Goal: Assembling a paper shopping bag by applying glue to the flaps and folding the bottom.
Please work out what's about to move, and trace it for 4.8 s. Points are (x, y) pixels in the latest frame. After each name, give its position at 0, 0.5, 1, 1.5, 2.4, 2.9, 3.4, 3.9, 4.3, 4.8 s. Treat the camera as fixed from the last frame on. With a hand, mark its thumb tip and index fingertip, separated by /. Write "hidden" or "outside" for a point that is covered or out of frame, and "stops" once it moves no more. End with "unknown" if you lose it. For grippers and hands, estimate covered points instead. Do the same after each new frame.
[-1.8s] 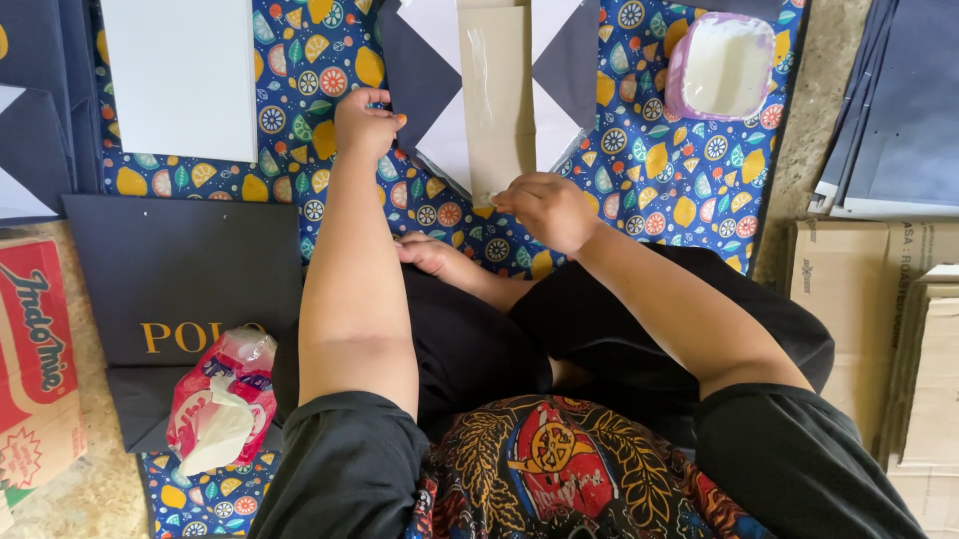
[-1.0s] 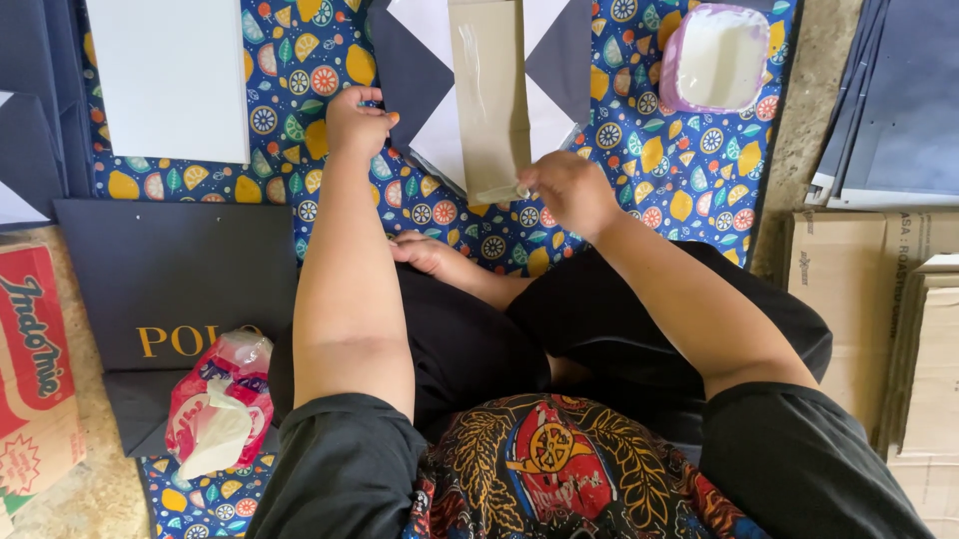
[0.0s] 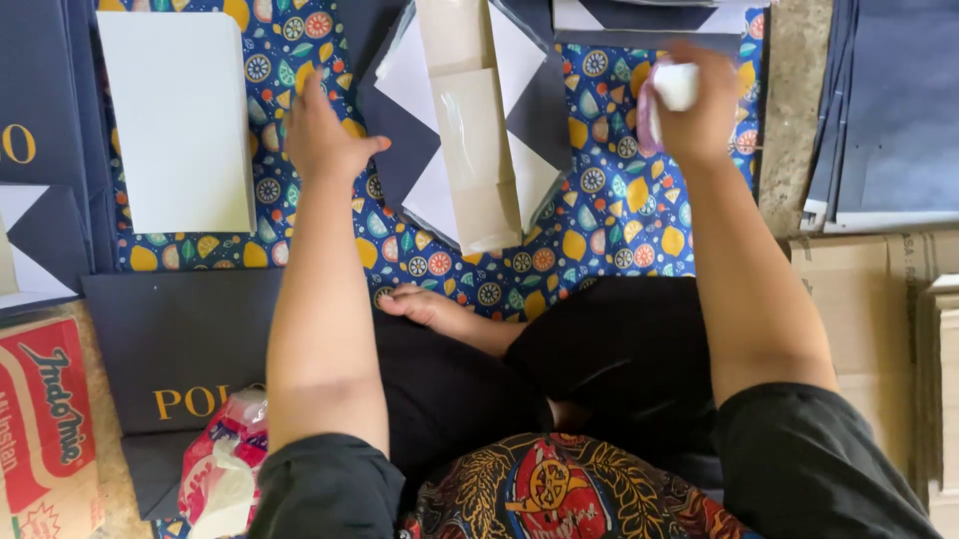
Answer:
navy POLO paper bag: (462, 97) (456, 83) (461, 95) (465, 103) (463, 105) (456, 108) (456, 109) (454, 110) (463, 117) (468, 121)
thin glue applicator stick: (711, 123) (724, 138) stops
left hand: (389, 138)/(315, 72) (397, 104)/outside (373, 94)/(397, 44) (395, 108)/(400, 80) (394, 96)/(402, 107) (428, 154)/(399, 127) (463, 115)/(446, 68) (459, 124)/(439, 77) (462, 131)/(441, 87) (447, 141)/(401, 101)
right hand: (654, 84)/(674, 51) (520, 76)/outside (522, 80)/(526, 31) (537, 90)/(526, 64) (521, 126)/(516, 91) (514, 159)/(509, 118) (508, 163)/(507, 126) (460, 115)/(452, 88) (447, 143)/(449, 94) (458, 142)/(454, 100)

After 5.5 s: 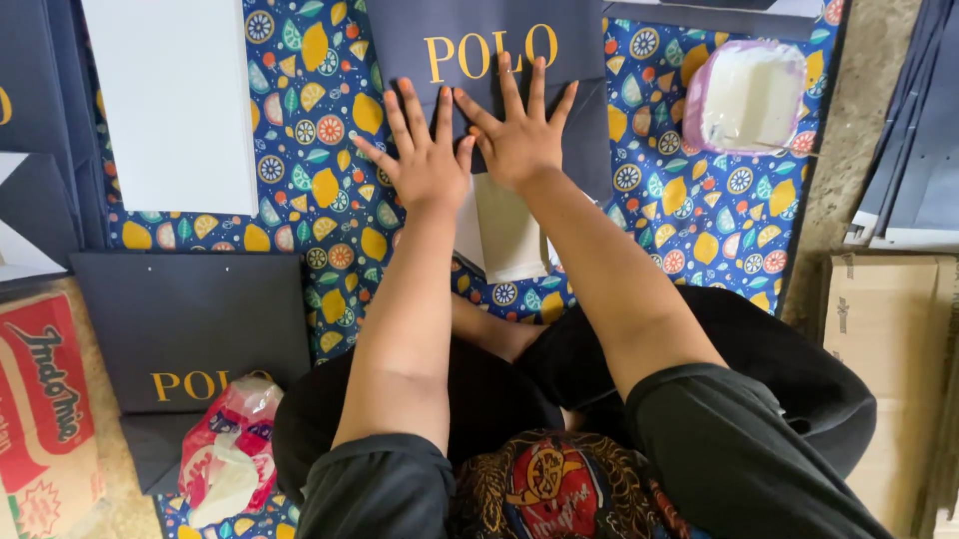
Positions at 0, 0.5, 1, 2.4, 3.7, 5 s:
navy POLO paper bag: (494, 114) (494, 112) (493, 114) (490, 113) (493, 110) (501, 143)
left hand: (473, 132)/(445, 87) (472, 141)/(420, 90) (471, 154)/(417, 92) (424, 125)/(362, 87) (395, 103)/(336, 91) (412, 265)/(393, 165)
right hand: (467, 127)/(456, 86) (533, 114)/(535, 67) (535, 148)/(537, 81) (551, 118)/(584, 64) (574, 107)/(584, 64) (620, 233)/(605, 173)

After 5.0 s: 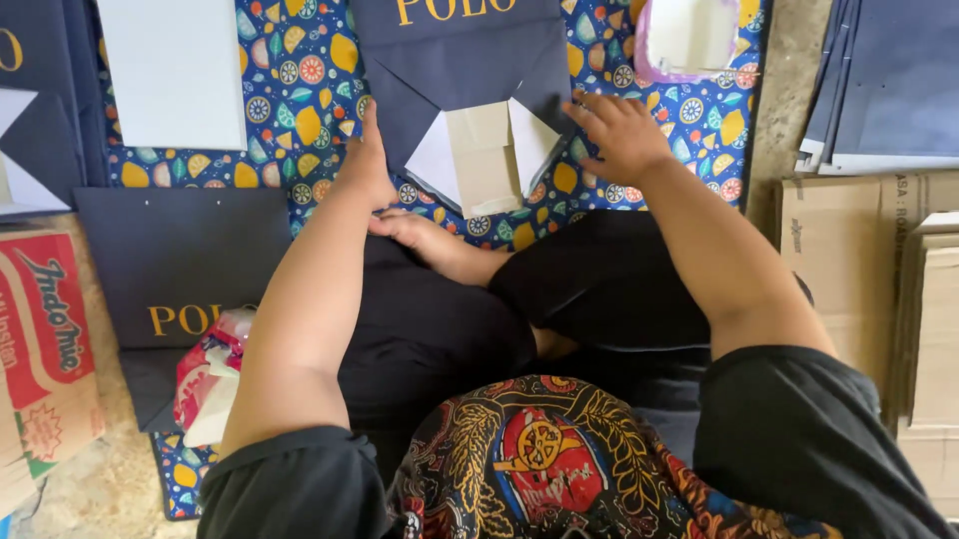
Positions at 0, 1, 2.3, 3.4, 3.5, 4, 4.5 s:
navy POLO paper bag: (468, 75) (464, 78) (462, 86) (463, 76) (464, 74) (461, 51) (460, 48)
left hand: (391, 197)/(369, 99) (408, 178)/(432, 145) (406, 182)/(434, 159) (416, 178)/(429, 132) (419, 173)/(428, 122) (432, 149)/(413, 92) (428, 135)/(414, 76)
right hand: (583, 163)/(565, 103) (534, 195)/(513, 133) (520, 188)/(505, 151) (536, 161)/(522, 103) (541, 153)/(529, 91) (534, 126)/(559, 52) (530, 106)/(554, 48)

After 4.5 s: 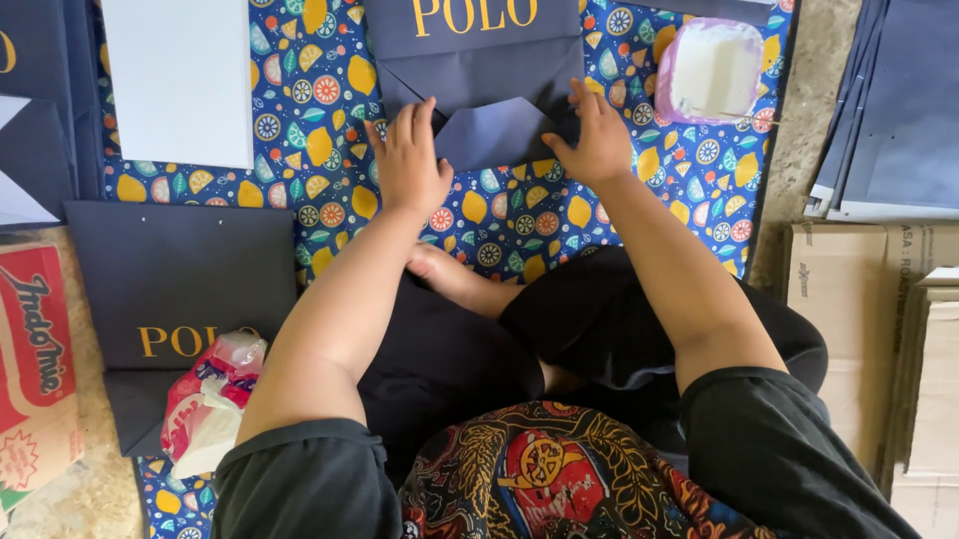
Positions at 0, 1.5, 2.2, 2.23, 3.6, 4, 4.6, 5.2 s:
navy POLO paper bag: (479, 75) (478, 66) (477, 47) (477, 47) (476, 54) (477, 58) (475, 60) (477, 67)
left hand: (441, 161)/(431, 102) (494, 204)/(473, 133) (493, 164)/(471, 98) (494, 164)/(471, 98) (433, 98)/(400, 50) (433, 105)/(373, 38) (403, 152)/(334, 76) (403, 161)/(333, 86)
right hand: (546, 136)/(574, 80) (483, 200)/(490, 135) (481, 162)/(488, 91) (481, 162)/(488, 91) (443, 83)/(447, 71) (445, 90)/(453, 74) (435, 154)/(427, 112) (416, 176)/(408, 143)

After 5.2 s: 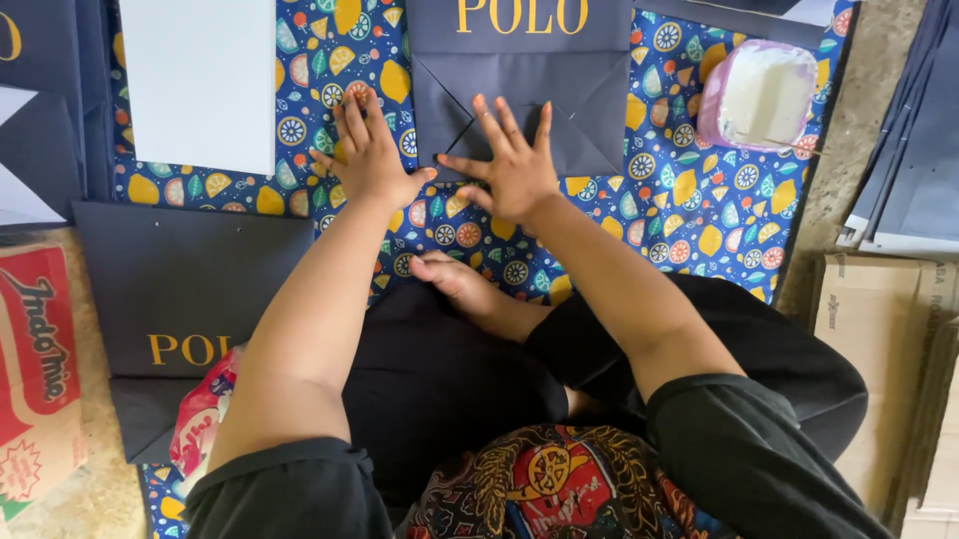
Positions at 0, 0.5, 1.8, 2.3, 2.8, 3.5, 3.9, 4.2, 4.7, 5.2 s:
left hand: (434, 173)/(367, 93) (434, 172)/(367, 88) (539, 152)/(541, 102) (551, 145)/(545, 102) (547, 150)/(553, 99) (556, 151)/(552, 98) (558, 142)/(551, 95) (557, 141)/(550, 94) (558, 140)/(550, 94) (523, 164)/(507, 112)
right hand: (450, 192)/(441, 155) (471, 159)/(464, 124) (539, 146)/(546, 101) (549, 136)/(548, 102) (562, 169)/(567, 121) (550, 150)/(560, 111) (567, 167)/(576, 130) (579, 173)/(588, 139) (594, 187)/(599, 158) (517, 195)/(527, 143)

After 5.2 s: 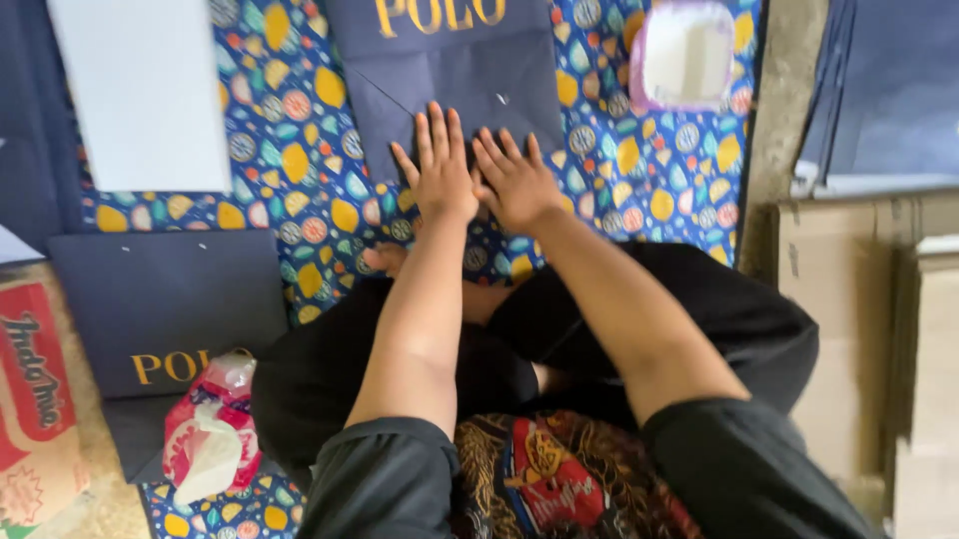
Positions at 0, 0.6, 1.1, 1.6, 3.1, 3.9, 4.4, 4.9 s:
navy POLO paper bag: (448, 81) (447, 83) (445, 96) stops
left hand: (475, 161)/(451, 114) (470, 156)/(424, 126) (460, 179)/(419, 137) (451, 175)/(423, 133) (462, 171)/(422, 133) (460, 174)/(420, 135) (461, 177)/(417, 135) (465, 168)/(418, 134)
right hand: (471, 191)/(473, 141) (501, 188)/(524, 135) (487, 214)/(516, 164) (455, 175)/(456, 134) (507, 217)/(523, 172) (487, 190)/(497, 150) (465, 175)/(485, 137) (453, 164)/(477, 124)

